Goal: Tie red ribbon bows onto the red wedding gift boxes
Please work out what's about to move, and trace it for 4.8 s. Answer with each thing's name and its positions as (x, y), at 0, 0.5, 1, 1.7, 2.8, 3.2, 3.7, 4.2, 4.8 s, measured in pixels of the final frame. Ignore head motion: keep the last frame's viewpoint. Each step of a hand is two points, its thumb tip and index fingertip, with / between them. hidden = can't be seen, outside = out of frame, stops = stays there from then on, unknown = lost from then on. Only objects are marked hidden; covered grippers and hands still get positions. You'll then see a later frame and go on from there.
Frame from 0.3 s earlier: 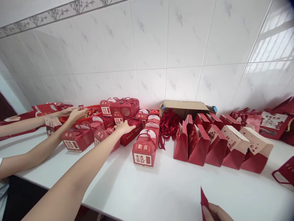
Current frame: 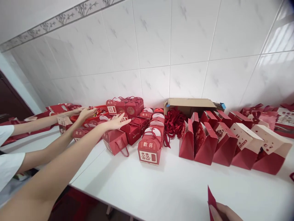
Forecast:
red satin ribbon: hidden hidden (215, 217) outside outside outside outside outside outside
red gift box with rounded flaps and cord handle: (115, 141) (116, 141) (130, 146) (136, 175) (170, 205) (170, 208) (172, 210) (175, 214) outside
left hand: (130, 121)/(123, 114) (103, 131)/(113, 131) (128, 150)/(129, 146) (117, 181)/(113, 167) (164, 209)/(161, 177) (166, 210)/(160, 176) (168, 204)/(169, 179) (175, 196)/(182, 189) (173, 183)/(179, 188)

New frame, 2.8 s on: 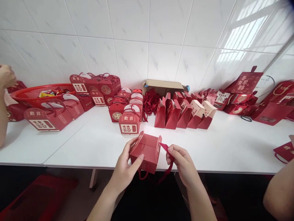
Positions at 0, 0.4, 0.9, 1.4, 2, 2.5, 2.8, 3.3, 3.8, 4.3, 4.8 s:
red satin ribbon: (170, 157) (170, 158) (169, 158) (170, 160) (160, 159) (203, 155) (155, 159) (141, 143) (160, 185) (161, 186) (162, 185)
red gift box with rounded flaps and cord handle: (146, 153) (146, 154) (147, 154) (149, 155) (150, 158) (146, 154) (143, 157) (145, 160) stops
left hand: (142, 153)/(139, 138) (143, 153)/(139, 137) (145, 149)/(145, 135) (149, 144)/(154, 139) (148, 134)/(151, 136) (137, 146)/(135, 135) (132, 141)/(131, 135) (134, 143)/(131, 136) (135, 135)/(136, 140) (140, 133)/(141, 138) (141, 134)/(139, 141)
right hand: (169, 147)/(170, 159) (167, 145)/(169, 156) (166, 146)/(168, 155) (167, 147)/(170, 157) (165, 139)/(162, 133) (257, 155)/(239, 168) (149, 140)/(147, 150) (146, 141)/(143, 152) (145, 144)/(144, 154) (145, 145)/(143, 153) (146, 144)/(143, 151)

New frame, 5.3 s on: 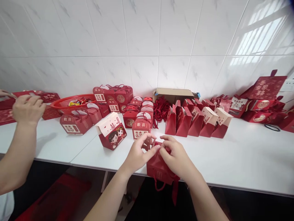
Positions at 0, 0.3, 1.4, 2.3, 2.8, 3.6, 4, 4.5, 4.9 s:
red satin ribbon: (175, 184) (174, 185) (174, 183) (162, 147) (157, 146) (163, 149) (168, 149) (166, 147) (165, 147)
red gift box with rounded flaps and cord handle: (159, 166) (159, 166) (160, 167) (162, 166) (161, 167) (163, 162) stops
left hand: (158, 146)/(156, 140) (154, 145)/(159, 142) (150, 141)/(149, 136) (151, 140)/(148, 135) (151, 139)/(152, 146) (155, 148)/(155, 154) (145, 146)/(141, 156) (133, 146)/(130, 144) (149, 168)/(149, 158)
right hand: (161, 148)/(162, 156) (161, 148)/(162, 156) (155, 145)/(154, 152) (157, 145)/(155, 151) (155, 144)/(152, 150) (177, 156)/(177, 155) (184, 148)/(182, 150) (188, 147)/(188, 151) (194, 152)/(189, 157)

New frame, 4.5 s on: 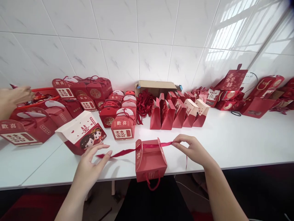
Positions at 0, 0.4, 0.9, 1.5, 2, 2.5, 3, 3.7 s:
red satin ribbon: (151, 146) (150, 146) (148, 146) (148, 148) (152, 154) (148, 161) (147, 161) (140, 135)
left hand: (112, 151)/(108, 149) (132, 172)/(133, 160) (118, 143)/(120, 138) (118, 150)/(119, 151) (117, 127)/(116, 124) (126, 97)/(132, 95) (133, 98)/(142, 118) (139, 119)/(138, 138)
right hand: (173, 143)/(173, 147) (178, 147)/(174, 152) (166, 152)/(167, 136) (180, 143)/(180, 147) (193, 123)/(189, 121) (178, 103)/(174, 112) (175, 98)/(171, 100) (165, 127)/(150, 131)

